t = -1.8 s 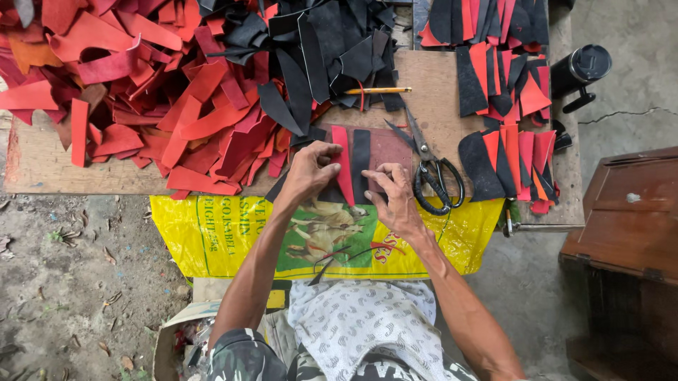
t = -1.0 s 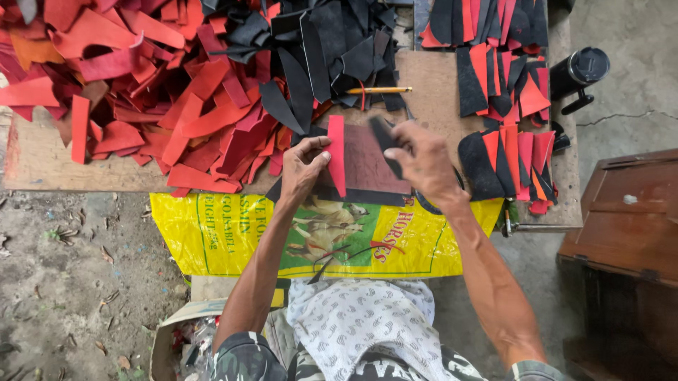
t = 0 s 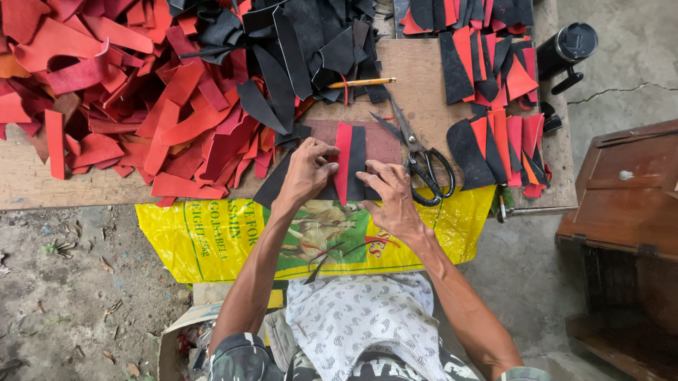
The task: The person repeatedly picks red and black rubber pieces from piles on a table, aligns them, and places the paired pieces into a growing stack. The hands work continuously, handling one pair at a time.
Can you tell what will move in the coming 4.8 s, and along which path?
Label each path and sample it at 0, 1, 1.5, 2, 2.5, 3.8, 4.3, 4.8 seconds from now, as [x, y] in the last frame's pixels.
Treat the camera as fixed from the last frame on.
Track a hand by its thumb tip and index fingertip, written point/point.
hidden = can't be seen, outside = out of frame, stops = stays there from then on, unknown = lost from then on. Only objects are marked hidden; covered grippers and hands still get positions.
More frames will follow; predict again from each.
crimson notched rubber piece: [227, 151] [227, 151] [227, 151] [227, 151] [227, 151] [227, 151] [199, 143] [306, 152]
left hand: [335, 166]/[337, 151] [331, 160]/[328, 149] [326, 159]/[322, 147] [323, 157]/[319, 146] [322, 157]/[318, 147] [235, 165]/[229, 159] [192, 167]/[186, 162] [282, 157]/[276, 135]
right hand: [362, 207]/[358, 176] [365, 193]/[361, 167] [362, 196]/[357, 168] [351, 210]/[354, 168] [344, 206]/[350, 167] [338, 207]/[346, 171] [338, 206]/[346, 170] [345, 209]/[352, 172]

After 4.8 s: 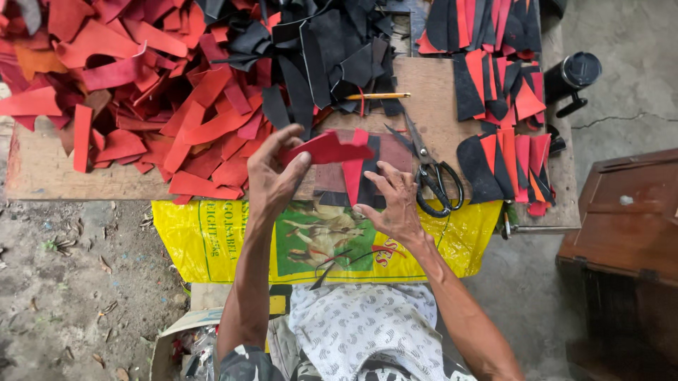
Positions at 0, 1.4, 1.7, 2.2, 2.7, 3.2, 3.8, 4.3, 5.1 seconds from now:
crimson notched rubber piece: [326, 150] [414, 157] [410, 156] [400, 151] [388, 146] stops
long black rubber piece with white edge: [315, 66] [308, 50] [294, 82] [363, 156] stops
left hand: [305, 152]/[300, 131] [306, 63]/[297, 58] [293, 91]/[289, 80] [314, 138]/[295, 107] [159, 140]/[139, 123] outside outside [194, 16]/outside outside
right hand: [358, 209]/[368, 174] [416, 173]/[422, 154] [416, 171]/[423, 149] [406, 174]/[418, 146] [304, 150]/[294, 120] outside outside outside outside

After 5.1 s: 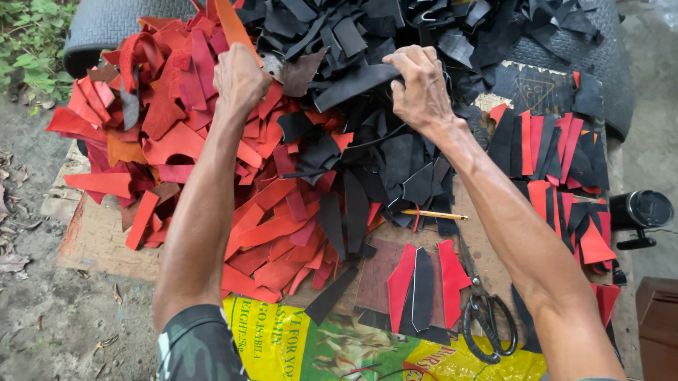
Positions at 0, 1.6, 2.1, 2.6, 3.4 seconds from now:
broad dark grey rubber strip: [355, 86] [370, 94] stops
metal saw blade: [270, 67] outside [251, 64] [276, 46] [317, 110]
left hand: [260, 64]/[253, 67] [164, 51]/[147, 45] [224, 105]/[202, 97] [261, 117]/[240, 105] [373, 40]/outside

